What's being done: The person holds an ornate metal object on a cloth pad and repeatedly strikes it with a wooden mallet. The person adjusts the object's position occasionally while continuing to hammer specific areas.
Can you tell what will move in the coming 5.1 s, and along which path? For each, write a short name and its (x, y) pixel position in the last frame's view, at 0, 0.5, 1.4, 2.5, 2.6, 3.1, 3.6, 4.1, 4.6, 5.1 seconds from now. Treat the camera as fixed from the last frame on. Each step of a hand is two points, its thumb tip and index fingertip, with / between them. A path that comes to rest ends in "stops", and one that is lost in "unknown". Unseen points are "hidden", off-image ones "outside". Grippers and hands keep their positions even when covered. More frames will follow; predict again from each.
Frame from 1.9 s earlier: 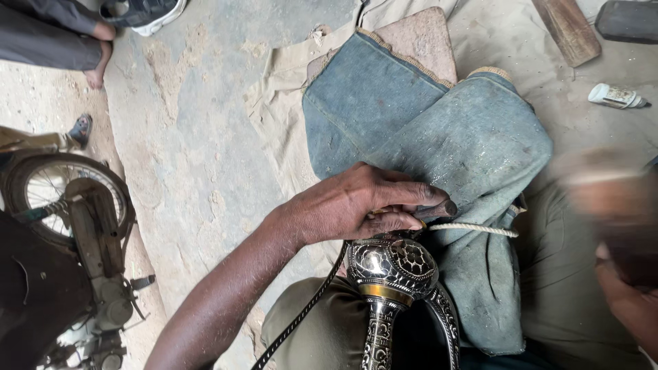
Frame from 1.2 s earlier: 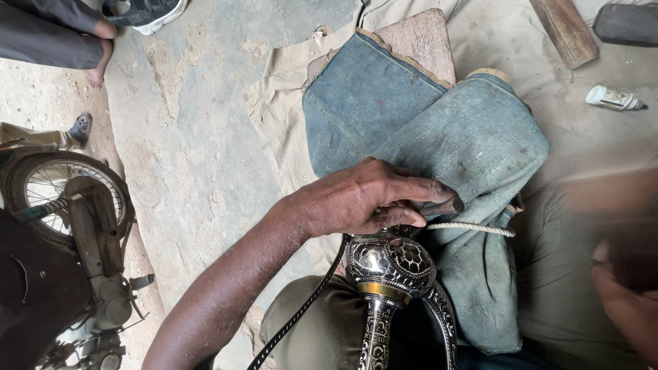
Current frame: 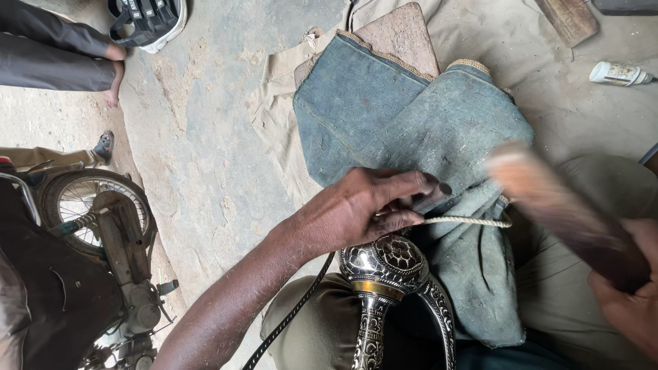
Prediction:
wooden mallet: (568, 217) (562, 214) (627, 213) (536, 240) (612, 239) (551, 240) (577, 248) (545, 250) (591, 249) hidden
metal punch: (432, 197) (435, 204) (445, 209) (444, 222) (448, 221) (450, 223) (452, 225) (455, 224) (377, 207) outside
ornate metal ewer: (380, 282) (380, 282) (380, 282) (380, 282) (380, 282) (380, 282) (380, 282) (380, 282) (380, 282) (386, 300)
left hand: (420, 222)/(433, 193) (425, 229)/(445, 201) (428, 235)/(454, 202) (428, 240)/(461, 213) (428, 242)/(463, 217) (431, 241)/(465, 217) (434, 243)/(469, 219) (437, 242)/(471, 217) (384, 235)/(380, 218) outside
right hand: (593, 263)/(599, 229) (589, 261)/(601, 230) (586, 255)/(594, 255) (565, 275)/(577, 258) (564, 273)/(582, 259) (568, 284)/(590, 262) (574, 277)/(595, 275) (575, 287)/(594, 273) (581, 311)/(610, 273) outside/(465, 357)

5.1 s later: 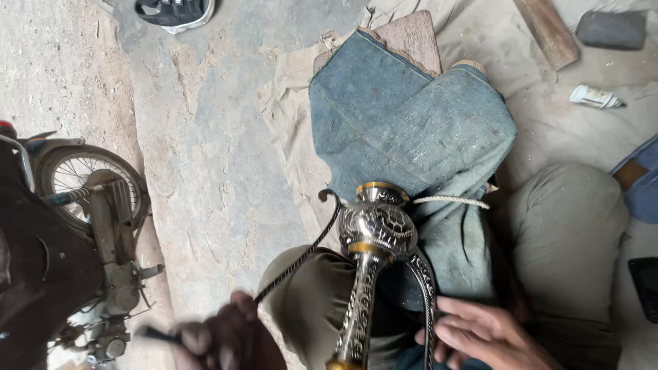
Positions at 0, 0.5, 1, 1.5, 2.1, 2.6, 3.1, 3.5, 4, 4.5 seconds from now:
wooden mallet: hidden hidden hidden (508, 281) (516, 292) (516, 292) (516, 292) (516, 292) (511, 276) (594, 243)
metal punch: (164, 335) outside hidden hidden outside outside outside outside (358, 185) (379, 150)
ornate metal ewer: (370, 253) (371, 257) (360, 263) (355, 254) (353, 255) (362, 247) (359, 244) (361, 243) (353, 249) (353, 249)
left hand: (167, 319)/(203, 333) outside outside outside outside outside outside outside (365, 203)/(367, 185) (380, 179)/(384, 156)
right hand: (449, 331)/(434, 311) (338, 350)/(337, 320) (412, 357)/(396, 339) (512, 223)/(496, 202) (492, 216)/(483, 201) (510, 147)/(519, 162) (528, 164)/(523, 164) (499, 196)/(493, 182) (512, 183)/(502, 164) (568, 242)/(578, 230)

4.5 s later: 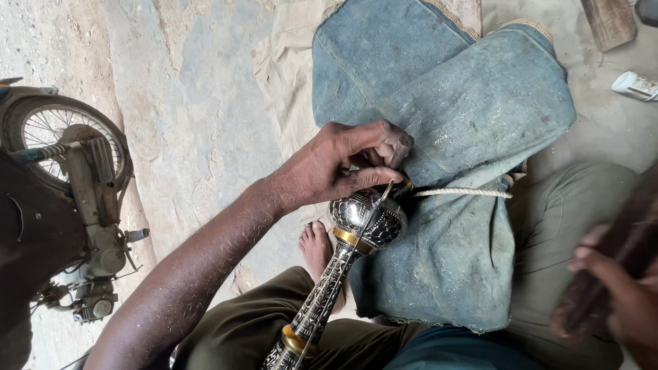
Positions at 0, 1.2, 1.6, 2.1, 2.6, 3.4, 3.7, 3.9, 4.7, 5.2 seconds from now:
wooden mallet: (612, 257) (630, 257) (631, 146) (544, 201) (533, 219) (575, 221) (534, 229) (632, 280) (632, 246) (541, 234)
metal punch: (396, 147) (408, 133) (390, 146) (412, 157) (407, 163) (412, 167) (407, 170) (408, 170) (402, 170) (402, 173)
left hand: (395, 184)/(402, 155) (403, 168)/(420, 127) (399, 177)/(408, 142) (396, 181)/(422, 146) (396, 180)/(416, 151) (393, 183)/(424, 161) (391, 185)/(423, 159) (389, 185)/(422, 162) (384, 185)/(416, 162) (382, 187)/(415, 163)
right hand: (585, 255)/(598, 243) (605, 203)/(624, 187) (567, 248)/(583, 215) (555, 266)/(562, 224) (553, 263)/(566, 225) (559, 281)/(578, 267) (545, 274)/(566, 255) (542, 274)/(566, 255) (538, 279)/(563, 254) (535, 281)/(562, 252)

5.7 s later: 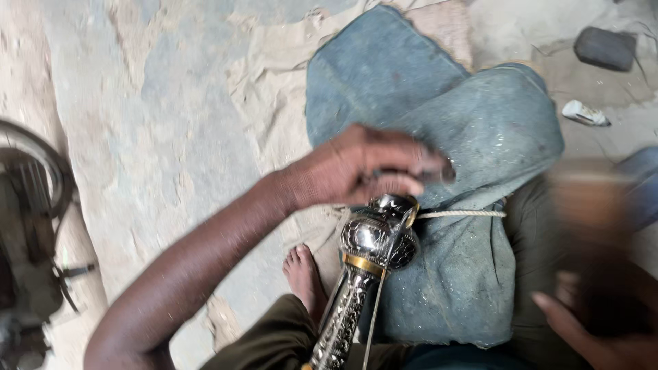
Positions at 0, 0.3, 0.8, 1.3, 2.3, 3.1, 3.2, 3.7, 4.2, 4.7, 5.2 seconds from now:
wooden mallet: (596, 242) (591, 287) (581, 163) (603, 131) (621, 148) (592, 168) (548, 187) (634, 171) (645, 168) (569, 185) (657, 296)
metal punch: (434, 174) (410, 170) (406, 176) (401, 169) (408, 178) (414, 187) (407, 188) (417, 193) (437, 177) (430, 189) (490, 209)
left hand: (426, 193)/(452, 170) (400, 197)/(417, 164) (393, 202)/(414, 166) (394, 199)/(411, 162) (397, 201)/(421, 165) (397, 204)/(421, 177) (398, 202)/(423, 175) (397, 204)/(423, 179) (417, 201)/(447, 169) (415, 206)/(440, 182) (488, 200)/(520, 195)
right hand: (551, 292)/(570, 270) (556, 276)/(573, 258) (639, 197)/(639, 179) (626, 193)/(633, 167) (612, 195)/(608, 187) (613, 210)/(613, 177) (612, 212)/(611, 173) (610, 201)/(608, 175) (623, 211)/(633, 203) (617, 214)/(627, 203) (601, 314)/(624, 261)

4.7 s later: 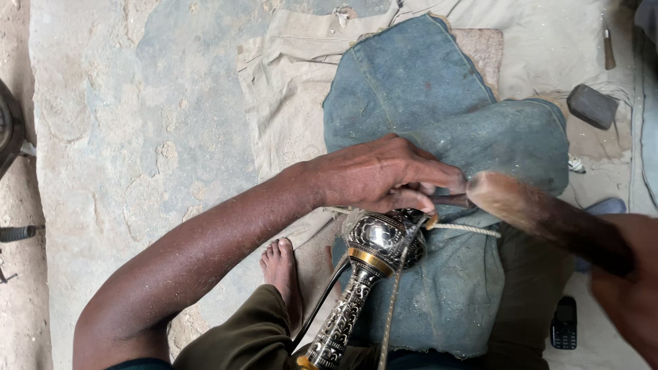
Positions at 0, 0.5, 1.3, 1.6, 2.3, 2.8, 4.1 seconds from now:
wooden mallet: (550, 221) (613, 329) (510, 310) (566, 356) (515, 309) (572, 304) (499, 307)
metal punch: (452, 201) (498, 230) (487, 256) (490, 258) (482, 253) (491, 244) (488, 257)
left hand: (436, 215)/(461, 197) (499, 222)/(527, 221) (487, 245)/(468, 248) (484, 244)/(493, 258) (471, 239)/(475, 247) (479, 238)/(501, 232) (469, 239)/(500, 236)
right hand: (587, 253)/(597, 244) (564, 339)/(589, 295) (489, 364)/(514, 338) (490, 359)/(502, 352) (499, 357)/(525, 332) (529, 366)/(551, 341) outside/(523, 348)

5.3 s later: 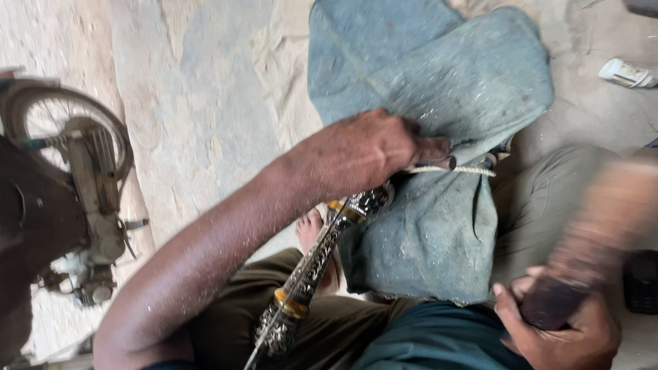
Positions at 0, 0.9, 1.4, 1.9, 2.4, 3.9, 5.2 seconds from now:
wooden mallet: (591, 245) (606, 288) (509, 239) (607, 300) (609, 292) (543, 241) (616, 255)
metal punch: (438, 162) (440, 165) (442, 165) (443, 166) (444, 166) (457, 161) (371, 118)
left hand: (412, 141)/(453, 140) (418, 146)/(447, 149) (420, 148)/(461, 153) (428, 149)/(458, 154) (419, 150)/(459, 153) (449, 148)/(470, 151) (365, 158)/(372, 143)
right hand: (503, 290)/(532, 283) (505, 289)/(532, 282) (495, 300)/(525, 281) (513, 294)/(536, 290) (514, 292)/(531, 297) (516, 309)/(536, 289) (552, 298)/(578, 283)

